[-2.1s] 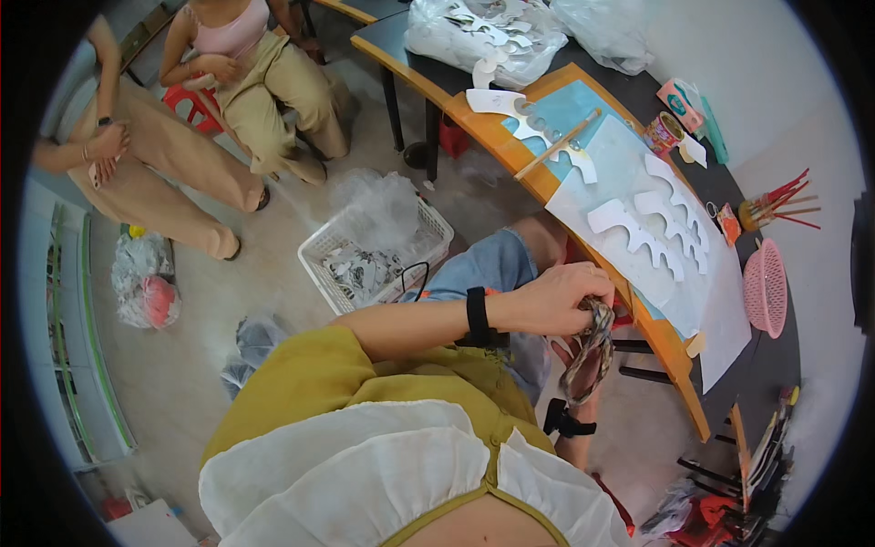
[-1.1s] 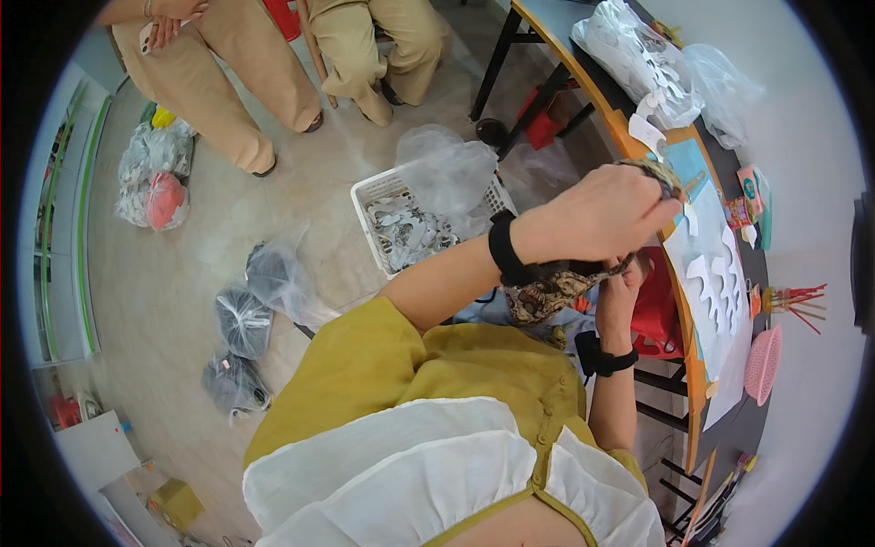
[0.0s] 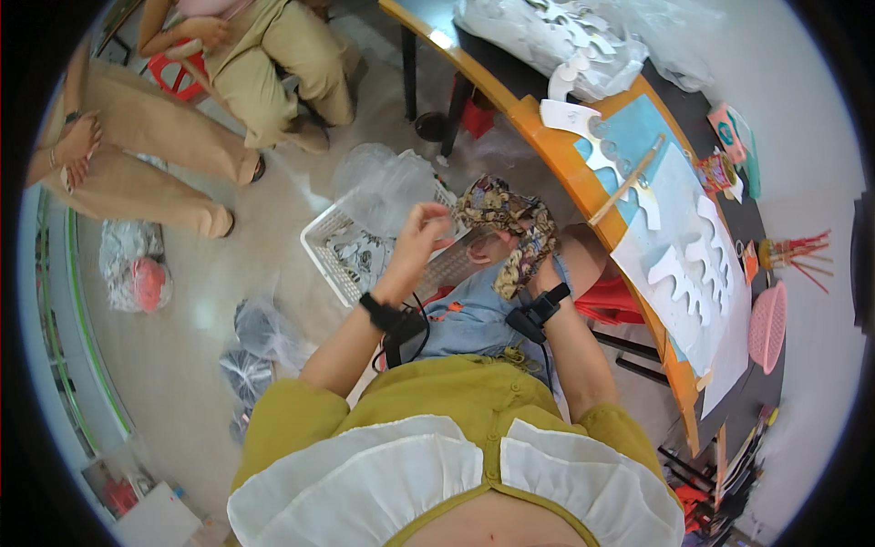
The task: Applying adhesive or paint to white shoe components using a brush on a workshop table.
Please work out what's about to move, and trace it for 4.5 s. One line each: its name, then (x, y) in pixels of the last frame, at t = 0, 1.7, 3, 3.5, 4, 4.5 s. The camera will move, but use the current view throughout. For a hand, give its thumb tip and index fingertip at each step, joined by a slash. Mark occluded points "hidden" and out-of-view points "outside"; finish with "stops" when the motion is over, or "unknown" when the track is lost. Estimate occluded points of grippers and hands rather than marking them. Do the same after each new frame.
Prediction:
patterned floral cloth: (509, 226) hidden hidden (468, 161) (464, 166) (468, 153)
right hand: (527, 221)/(504, 213) (502, 260)/(501, 243) (515, 246)/(515, 232) (481, 292)/(477, 277) (474, 280)/(469, 267) (482, 242)/(476, 232)

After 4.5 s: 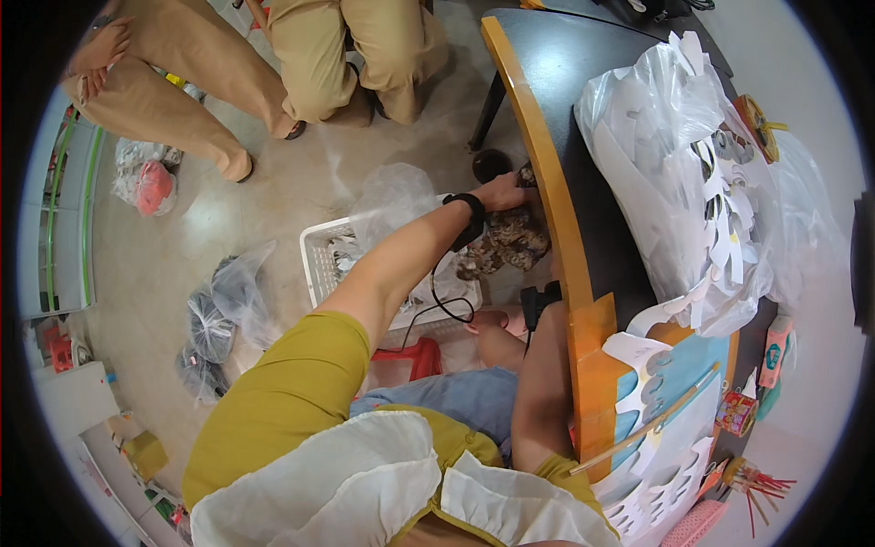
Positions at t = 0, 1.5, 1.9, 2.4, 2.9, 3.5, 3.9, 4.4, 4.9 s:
white scalloped shoe piece: (643, 511) (643, 511) (643, 511) (643, 511) (633, 497) (621, 491) (626, 488) (621, 496) (627, 500)
left hand: (536, 205)/(529, 193) (505, 295)/(525, 283) (635, 390)/(668, 386) (607, 445)/(627, 426) (586, 500)/(613, 495) (591, 489)/(605, 490) (588, 492)/(604, 493) (581, 495)/(598, 494) (594, 485)/(608, 491)
right hand: (474, 349)/(474, 333) (514, 294)/(514, 276) outside (649, 541)/(656, 535) (612, 516)/(645, 507) (591, 512)/(625, 501) (664, 429)/(675, 418) (669, 416)/(678, 408) unknown

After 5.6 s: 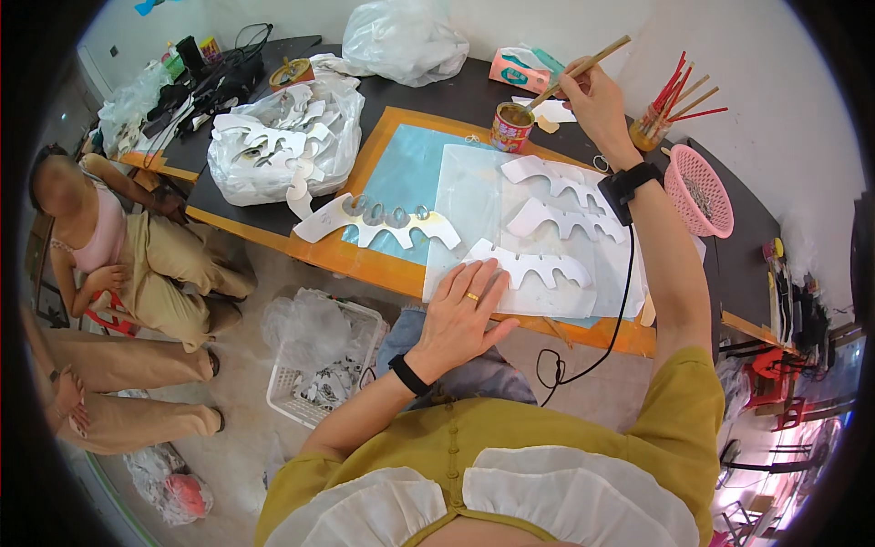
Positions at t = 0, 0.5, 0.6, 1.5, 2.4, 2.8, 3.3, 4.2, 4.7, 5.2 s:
long wooden glue brush: (574, 74) (591, 90) (595, 93) (589, 118) (594, 212) (586, 257) (579, 255) (583, 268) (577, 280) (569, 286)
left hand: (510, 321)/(504, 275) (510, 322)/(500, 271) (514, 323)/(491, 259) (526, 329)/(525, 280) (502, 329)/(516, 293) (492, 325)/(515, 294) (491, 328)/(515, 293) (493, 328)/(515, 296) (471, 315)/(391, 223) (482, 314)/(481, 304)
right hand: (563, 74)/(566, 72) (598, 78)/(595, 81) (605, 79)/(600, 83) (598, 109)/(591, 116) (644, 196)/(636, 194) (609, 248)/(605, 247) (598, 246)/(595, 244) (602, 260)/(600, 258) (591, 282)/(592, 274) (574, 287)/(575, 279)

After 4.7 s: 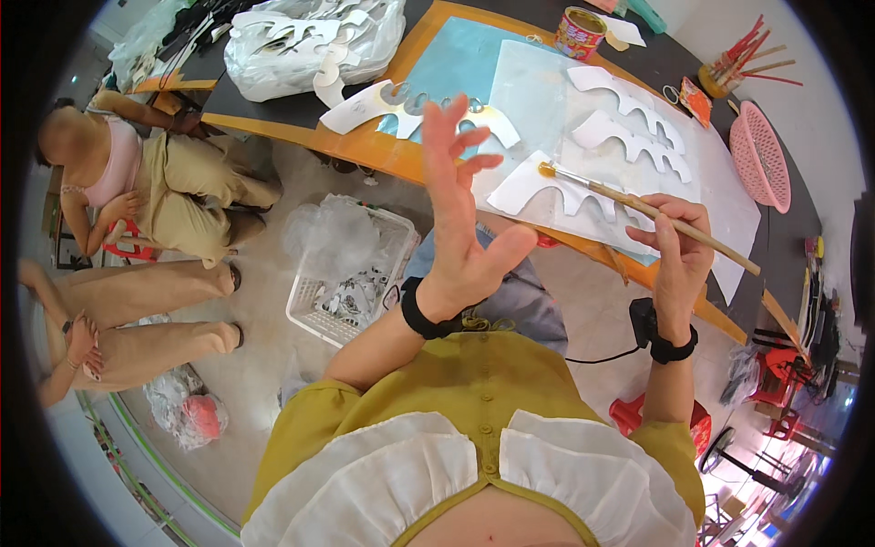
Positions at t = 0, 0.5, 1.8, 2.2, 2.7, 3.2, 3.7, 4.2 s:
long wooden glue brush: (648, 211) (640, 215) (625, 230) (647, 246) (669, 251) (681, 241) (716, 53) (640, 5)
left hand: (534, 229)/(441, 107) (532, 232)/(533, 221) (523, 230)/(529, 220) (533, 239)/(550, 202) (529, 242)/(554, 213) (518, 236)/(548, 211) (521, 236)/(553, 213) (523, 236)/(558, 213)
right hand: (657, 217)/(660, 209) (640, 219)/(644, 210) (618, 232)/(619, 224) (643, 250)/(643, 242) (650, 251)/(654, 248) (668, 238)/(670, 229) (778, 71)/(768, 63) outside

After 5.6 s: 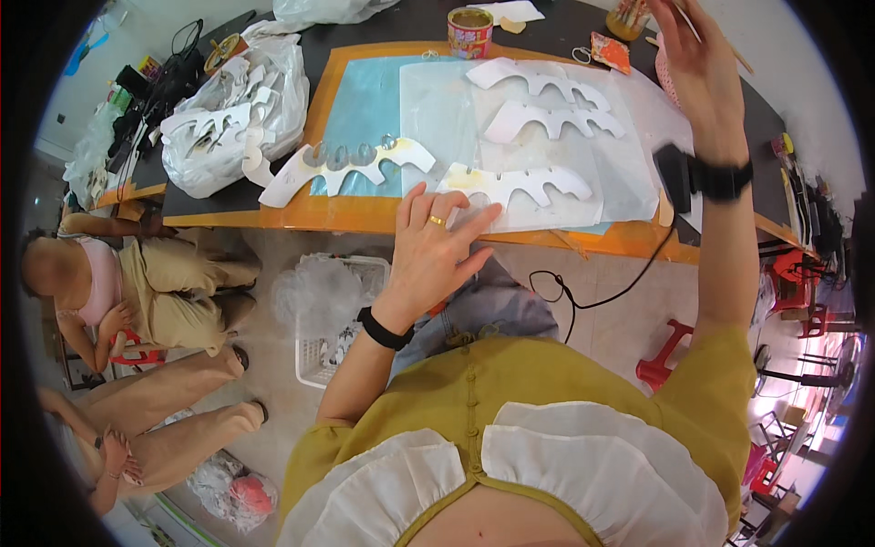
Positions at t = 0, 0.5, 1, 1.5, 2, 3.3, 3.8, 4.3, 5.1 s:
long wooden glue brush: (692, 22) (605, 177) (609, 177) (618, 203) (614, 256) (666, 37) outside outside outside
left hand: (483, 250)/(497, 212) (495, 261)/(499, 214) (489, 259)/(497, 212) (489, 260)/(497, 212) (488, 260)/(496, 213) (536, 265)/(547, 213) stops
right hand: (691, 10)/outside (631, 171)/(620, 171) (629, 172)/(620, 170) (625, 203)/(620, 194) (606, 258)/(609, 252) (683, 31)/(665, 26) outside outside outside

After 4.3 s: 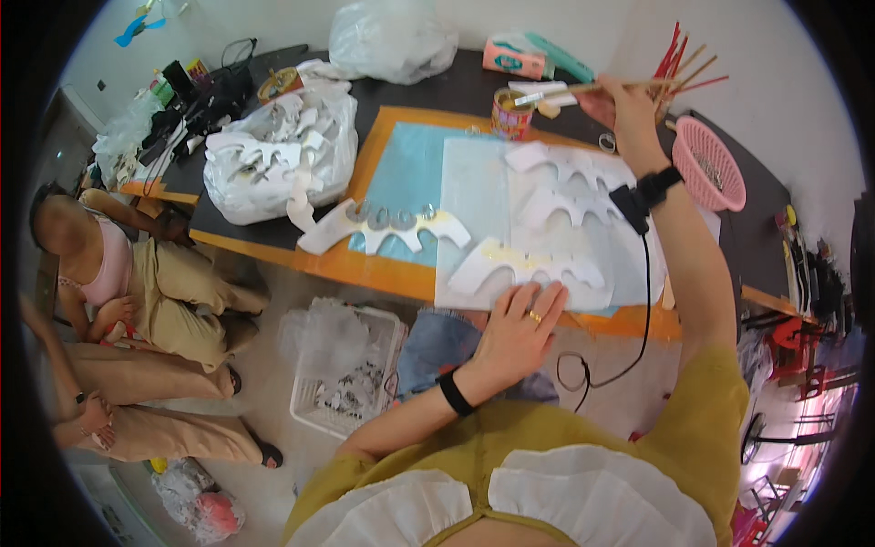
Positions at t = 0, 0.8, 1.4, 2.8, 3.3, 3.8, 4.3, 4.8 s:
long wooden glue brush: (596, 86) (633, 13) (672, 97) (649, 248) (638, 244) (636, 247) (636, 249) (632, 255)
left hand: (548, 336)/(564, 291) (548, 337)/(565, 291) (544, 333)/(565, 286) (555, 325)/(578, 284) (555, 326)/(581, 285) (554, 326)/(580, 285) (549, 332)/(577, 291) (547, 333)/(574, 293)
right hand: (602, 75)/(596, 78) (659, 21)/(648, 18) (692, 109)/(683, 105) (676, 242)/(668, 242) (662, 238)/(656, 235) (663, 239)/(657, 238) (661, 245)/(656, 242) (653, 254)/(650, 250)

